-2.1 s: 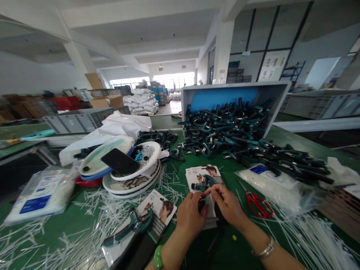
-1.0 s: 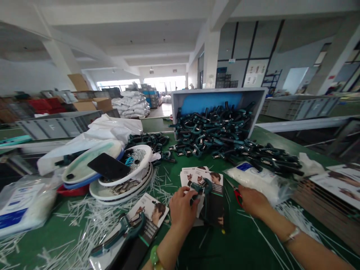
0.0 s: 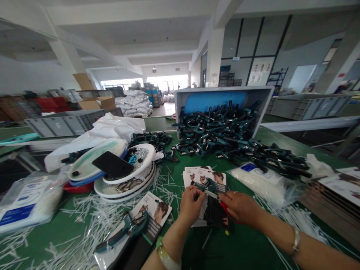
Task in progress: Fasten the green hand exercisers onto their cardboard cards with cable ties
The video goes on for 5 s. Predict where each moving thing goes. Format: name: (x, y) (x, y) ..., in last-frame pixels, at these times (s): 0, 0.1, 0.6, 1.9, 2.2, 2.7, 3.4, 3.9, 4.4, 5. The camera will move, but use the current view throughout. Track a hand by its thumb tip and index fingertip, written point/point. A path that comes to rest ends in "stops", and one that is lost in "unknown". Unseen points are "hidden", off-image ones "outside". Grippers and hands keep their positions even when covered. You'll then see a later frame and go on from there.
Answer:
red-handled scissors: (222, 202) (222, 205) (219, 205) (215, 200) (239, 201) (242, 185) (250, 190) stops
green hand exerciser on cardboard card: (209, 196) (210, 196) (209, 198) (209, 199) (210, 201) (176, 210) (116, 227) stops
printed cardboard card: hidden hidden hidden hidden (203, 188) (203, 188) (203, 188) (204, 186) (217, 199) (219, 205)
left hand: (203, 194)/(203, 198) (200, 193)/(201, 196) (195, 199)/(192, 200) (196, 200)/(194, 202) (193, 203)/(192, 199) unknown
right hand: (229, 205)/(219, 198) (229, 207)/(219, 202) (220, 217)/(214, 205) (218, 215)/(209, 203) (235, 208)/(229, 200) (245, 192)/(242, 190) (260, 210)/(256, 210) (260, 195)/(259, 200) (267, 218)/(262, 217) (266, 201)/(264, 203)

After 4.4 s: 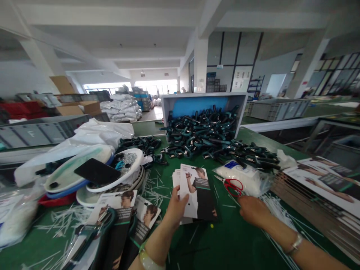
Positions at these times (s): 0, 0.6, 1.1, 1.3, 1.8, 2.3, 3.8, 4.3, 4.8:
printed cardboard card: (197, 193) (199, 198) (191, 197) (186, 193) (200, 198) (194, 201) (208, 218) (179, 210) (186, 209)
white cable tie: hidden (239, 190) (211, 212) (209, 211) (212, 211) (203, 210) (205, 215) (181, 199) (185, 192)
left hand: (189, 192)/(182, 186) (194, 199)/(187, 191) (194, 204)/(189, 191) (189, 197)/(185, 188) (198, 205)/(197, 195) (195, 207)/(191, 194) (197, 219)/(198, 204) (176, 213)/(178, 208) (178, 215)/(182, 212)
right hand: (245, 208)/(242, 208) (243, 193)/(242, 195) (211, 213)/(213, 216) (211, 216)/(215, 220) (207, 205)/(210, 210) (217, 191)/(218, 198) (210, 185)/(205, 191) (189, 205)/(178, 204) (184, 201)/(177, 204)

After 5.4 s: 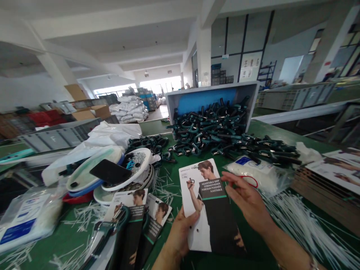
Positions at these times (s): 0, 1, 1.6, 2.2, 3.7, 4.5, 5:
printed cardboard card: (210, 206) (201, 198) (200, 197) (195, 195) (195, 196) (199, 188) (194, 190)
white cable tie: hidden (233, 176) (230, 195) (220, 196) (200, 211) (212, 202) (208, 197)
left hand: (199, 213)/(198, 199) (197, 202)/(192, 190) (195, 209)/(186, 196) (194, 207)/(186, 194) (190, 215)/(192, 211) (210, 200)/(209, 211) (202, 193)/(198, 200)
right hand: (222, 188)/(216, 175) (233, 180)/(232, 182) (229, 190)/(228, 188) (211, 198)/(213, 196) (214, 219)/(205, 207) (217, 201)/(212, 198) (211, 212)/(205, 202)

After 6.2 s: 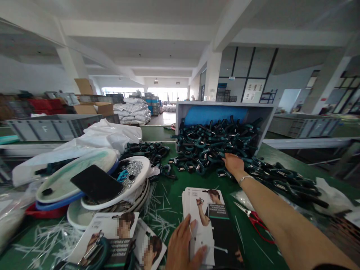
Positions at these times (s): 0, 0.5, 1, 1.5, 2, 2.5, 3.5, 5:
green hand exerciser: (224, 170) (217, 196) (205, 225) (210, 222) (210, 221) (209, 221) (209, 220) (207, 223)
white cable tie: hidden hidden hidden (211, 208) (210, 212) (209, 213) (211, 215) (206, 219)
left hand: (198, 249)/(194, 222) (201, 248)/(195, 222) (191, 235)/(190, 225) (212, 202)/(212, 200) (209, 212)/(215, 212) (207, 213)/(214, 213) (211, 217)/(214, 217) (207, 219)/(206, 215)
right hand: (224, 158)/(226, 158) (218, 182)/(219, 190) (214, 210)/(211, 205) (213, 227)/(209, 230) (212, 218)/(211, 222) (210, 217)/(211, 225) (210, 219)/(212, 225) (213, 237)/(210, 243)

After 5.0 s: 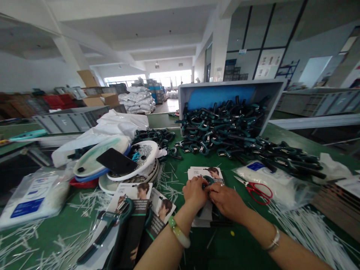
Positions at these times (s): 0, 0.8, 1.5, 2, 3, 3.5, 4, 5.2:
white cable tie: hidden hidden (205, 204) (195, 199) (196, 197) stops
left hand: (208, 186)/(207, 184) (208, 217)/(207, 211) (202, 206)/(204, 205) (188, 199)/(189, 197) (190, 198)/(195, 198) (195, 199)/(194, 193) (191, 198)/(194, 197) (195, 201)/(199, 199)
right hand: (212, 198)/(209, 202) (230, 212)/(219, 210) (212, 210)/(207, 201) (201, 201)/(200, 205) (200, 198)/(199, 202) (200, 198)/(199, 201) (202, 197)/(200, 201) (200, 198)/(198, 199)

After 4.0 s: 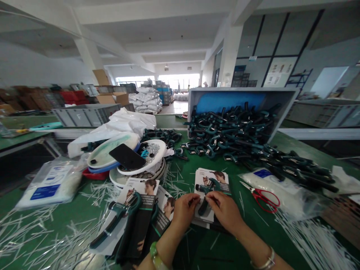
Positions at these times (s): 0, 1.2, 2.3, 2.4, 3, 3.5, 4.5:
red-handled scissors: (262, 197) (262, 197) (262, 197) (262, 197) (262, 197) (254, 193) (236, 199)
green hand exerciser: (210, 191) (210, 191) (215, 193) stops
white cable tie: (202, 197) (204, 197) (210, 206) (211, 206) (213, 209) hidden hidden
left hand: (197, 199)/(201, 197) (202, 201)/(206, 199) (203, 206)/(202, 199) (207, 204)/(204, 196) (207, 200)/(204, 200) (209, 200)/(208, 193) (215, 197)/(215, 202)
right hand: (209, 197)/(207, 201) (207, 199)/(204, 199) (217, 211)/(216, 216) (219, 213)/(218, 218) (218, 217)/(215, 222) (263, 196)/(257, 192) (244, 201)/(235, 194)

